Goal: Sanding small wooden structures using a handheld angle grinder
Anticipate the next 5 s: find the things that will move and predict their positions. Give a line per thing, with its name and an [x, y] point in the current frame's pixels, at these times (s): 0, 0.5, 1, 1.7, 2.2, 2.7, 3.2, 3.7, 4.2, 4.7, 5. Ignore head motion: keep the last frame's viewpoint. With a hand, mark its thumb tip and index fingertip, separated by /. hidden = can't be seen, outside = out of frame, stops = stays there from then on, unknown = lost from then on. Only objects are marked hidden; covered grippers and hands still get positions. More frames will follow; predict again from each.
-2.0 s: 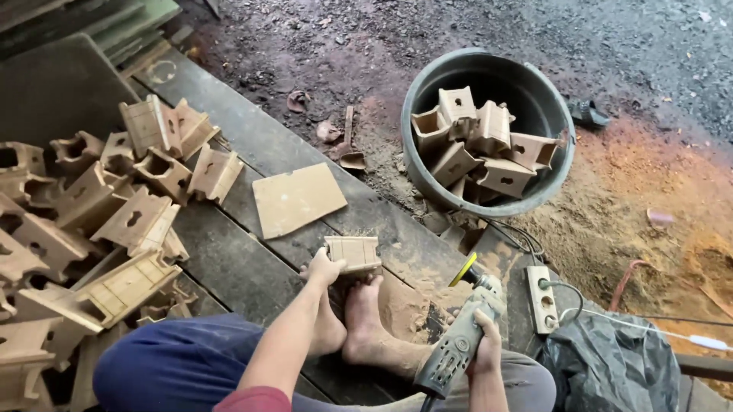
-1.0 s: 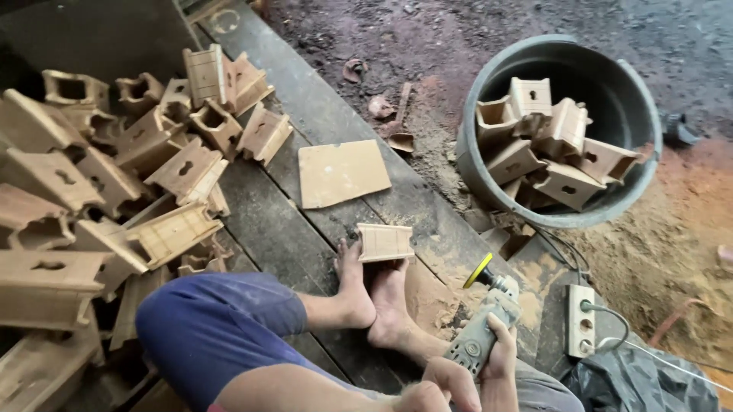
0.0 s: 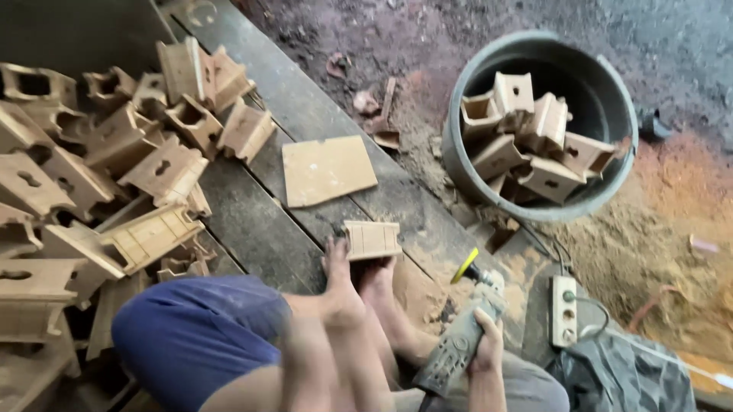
grey angle grinder with yellow sanding pad: [464, 334] [442, 310] [393, 277] [401, 282] [404, 284] [401, 290] [395, 296] [453, 319] [480, 343] [434, 325] [417, 314]
small hollow wooden structure with keyhole: [372, 239] [365, 246] [354, 218] [354, 218] [354, 218] [354, 218] [354, 218] [385, 248] [398, 276] [373, 273] [356, 239]
left hand: [355, 256]/[340, 238] [355, 263]/[342, 243] [372, 255]/[357, 255] [421, 252]/[396, 262] [426, 253]/[405, 263] [419, 260]/[401, 270] [415, 268]/[402, 276] [369, 282]/[350, 260] [368, 256]/[360, 250] [350, 290]/[347, 271] [353, 298]/[347, 265]
right hand: [480, 317]/[481, 306] [431, 291]/[457, 287] [373, 269]/[402, 252] [384, 274]/[411, 264] [392, 279]/[417, 266] [388, 288]/[412, 272] [387, 292]/[409, 279] [435, 306]/[472, 301] [471, 337]/[502, 317] [423, 323]/[450, 295] [404, 310]/[431, 283]

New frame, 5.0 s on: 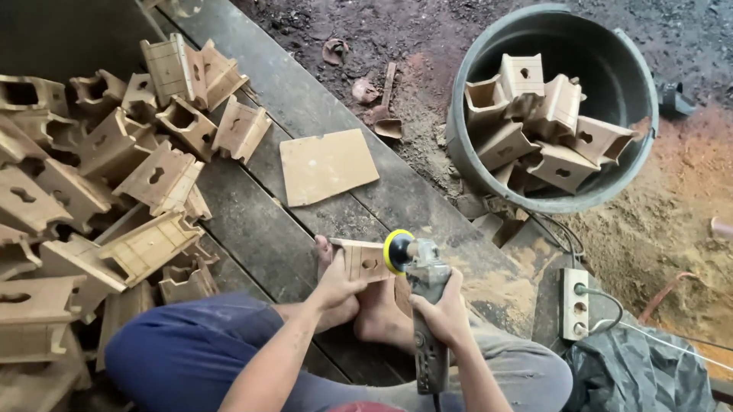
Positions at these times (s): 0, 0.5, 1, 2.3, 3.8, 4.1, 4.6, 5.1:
grey angle grinder with yellow sanding pad: [428, 302] [394, 298] [445, 312] [446, 322] [438, 332] [458, 331] [409, 315] [420, 307]
small hollow wooden structure with keyhole: [364, 261] [343, 248] [365, 261] [392, 251] [395, 295] [414, 332] [372, 287] [377, 264]
left hand: [362, 281]/[355, 247] [367, 294]/[369, 266] [371, 290]/[369, 265] [378, 285]/[373, 260] [378, 303]/[367, 287] [376, 290]/[365, 262] [370, 285]/[367, 246] [362, 287]/[353, 250]
right hand: [414, 299]/[443, 270] [372, 296]/[404, 267] [425, 295]/[457, 286] [422, 301]/[457, 291] [411, 327]/[442, 305] [440, 318]/[473, 306] [387, 304]/[418, 277] [400, 297]/[431, 277]

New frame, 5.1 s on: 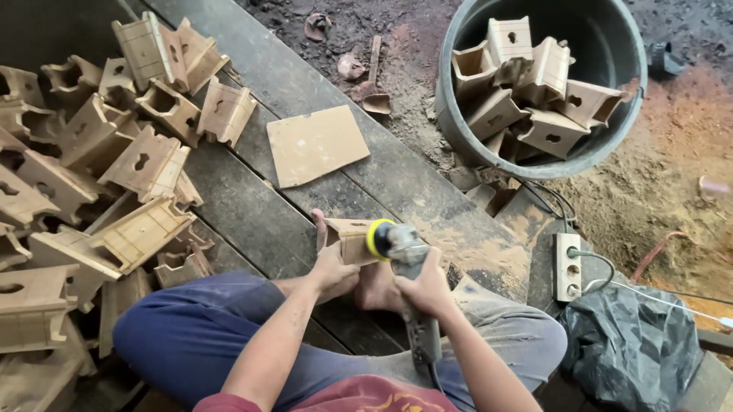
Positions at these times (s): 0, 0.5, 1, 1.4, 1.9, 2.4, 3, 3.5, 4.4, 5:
grey angle grinder with yellow sanding pad: [413, 283] [403, 297] [423, 291] [430, 295] [419, 306] [409, 313] [409, 310] [408, 310] [423, 293] [399, 292]
small hollow wooden structure with keyhole: [354, 240] [362, 236] [359, 237] [362, 247] [364, 244] [368, 245] [365, 241] [369, 249] [361, 247] [359, 259]
left hand: [358, 268]/[346, 232] [382, 261]/[380, 247] [369, 264]/[362, 259] [369, 267]/[361, 262] [368, 269]/[358, 271] [370, 270]/[358, 269] [360, 273]/[354, 269] [368, 265]/[353, 251] [374, 272]/[361, 265] [375, 266]/[335, 207]
right hand: [393, 274]/[423, 253] [376, 287]/[410, 262] [396, 284]/[429, 266] [406, 282]/[439, 265] [399, 303]/[426, 276] [392, 313]/[416, 282] [391, 316]/[413, 281] [390, 310]/[413, 279] [400, 294]/[424, 267] [378, 295]/[402, 266]

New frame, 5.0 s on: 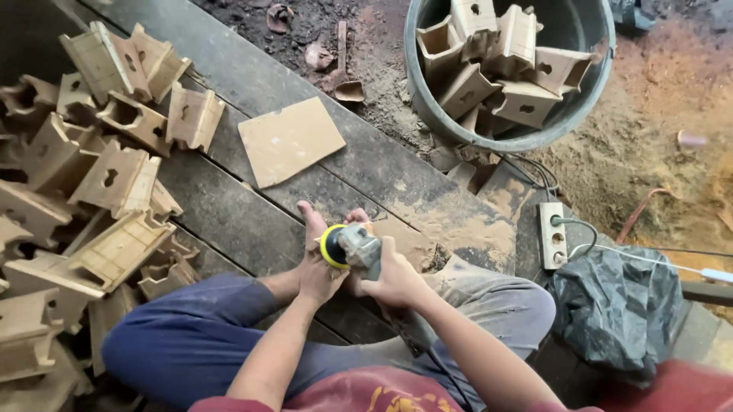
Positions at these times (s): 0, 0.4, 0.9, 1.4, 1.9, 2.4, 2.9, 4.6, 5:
grey angle grinder with yellow sanding pad: [378, 278] [425, 276] [374, 281] [407, 279] [434, 286] [404, 275] [366, 276] [396, 291] [381, 299]
small hollow wooden structure with keyhole: [334, 250] [348, 247] [333, 255] [340, 254] [348, 253] [337, 233] [314, 231] [331, 232] [335, 233]
left hand: [352, 255]/[304, 199] [349, 269]/[340, 263] [343, 250]/[304, 208] [352, 274]/[344, 266] [356, 272]/[353, 237] [348, 255]/[334, 224] [344, 262]/[345, 250] [341, 258]/[333, 260] [338, 263]/[328, 266]
right hand: [356, 284]/[379, 251] [398, 267]/[428, 246] [348, 285]/[372, 252] [384, 275]/[409, 247] [416, 272]/[445, 253] [380, 271]/[413, 234] [346, 278]/[375, 243] [369, 288]/[397, 259] [361, 300]/[385, 264]

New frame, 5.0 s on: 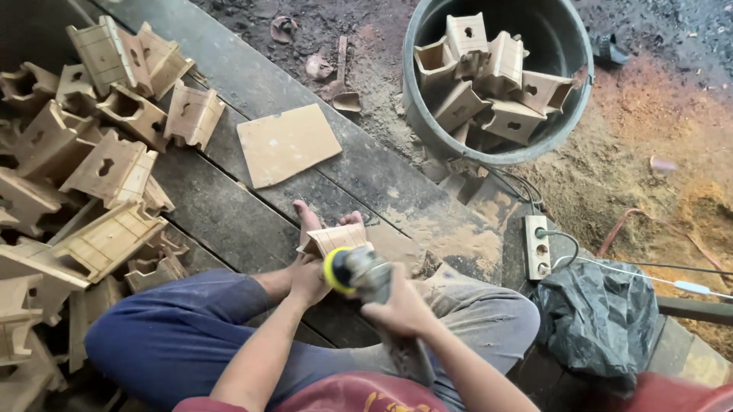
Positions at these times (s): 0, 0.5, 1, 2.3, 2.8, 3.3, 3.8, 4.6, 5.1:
grey angle grinder with yellow sanding pad: [384, 307] [415, 296] [409, 299] [366, 269] [386, 272] [400, 272] [424, 253] [392, 236] [388, 241]
small hollow wooden structure with keyhole: [336, 244] [338, 251] [338, 249] [316, 234] [325, 235] [339, 234] [359, 219] [359, 206] [359, 206]
left hand: [337, 274]/[327, 277] [344, 278]/[330, 272] [344, 274]/[333, 267] [336, 266]/[337, 245] [339, 264]/[338, 233] [346, 253]/[342, 215] [350, 231]/[329, 207] [409, 208]/[387, 220] [401, 202]/[383, 216]
right hand: [365, 306]/[387, 273] [391, 288]/[420, 266] [382, 295]/[409, 270] [345, 269]/[370, 237] [362, 263]/[391, 244] [375, 265]/[407, 244] [403, 243]/[437, 229] [385, 227]/[400, 219] [381, 223]/[395, 216]

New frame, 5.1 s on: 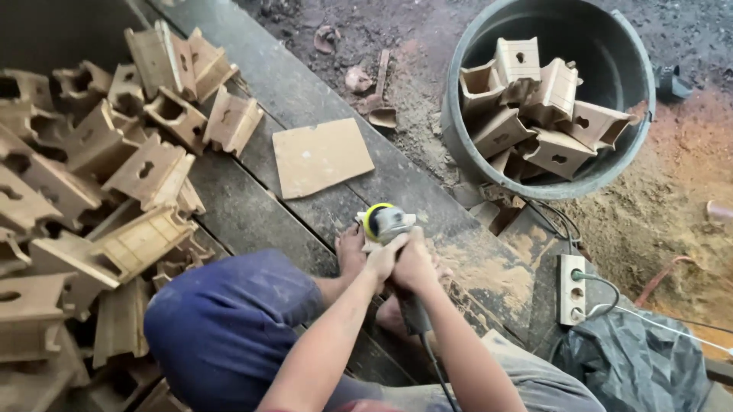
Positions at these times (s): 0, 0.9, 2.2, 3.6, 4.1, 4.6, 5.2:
grey angle grinder with yellow sanding pad: [403, 261] [416, 272] [440, 312] [394, 321] [437, 323] [426, 322] [423, 331]
small hollow wooden structure with keyhole: [372, 228] [372, 228] [368, 276] [350, 274] [361, 274] [357, 266] [361, 268]
left hand: [421, 224]/[400, 234] [438, 244]/[413, 252] [359, 290]/[353, 248] [374, 293]/[381, 264] [365, 293]/[359, 284] [359, 292]/[354, 283] [362, 290]/[353, 287]
right hand: [397, 241]/[412, 234] [407, 260]/[425, 248] [425, 306]/[459, 279] [365, 318]/[403, 288] [414, 303]/[449, 289] [399, 310]/[431, 289] [395, 331]/[426, 300]

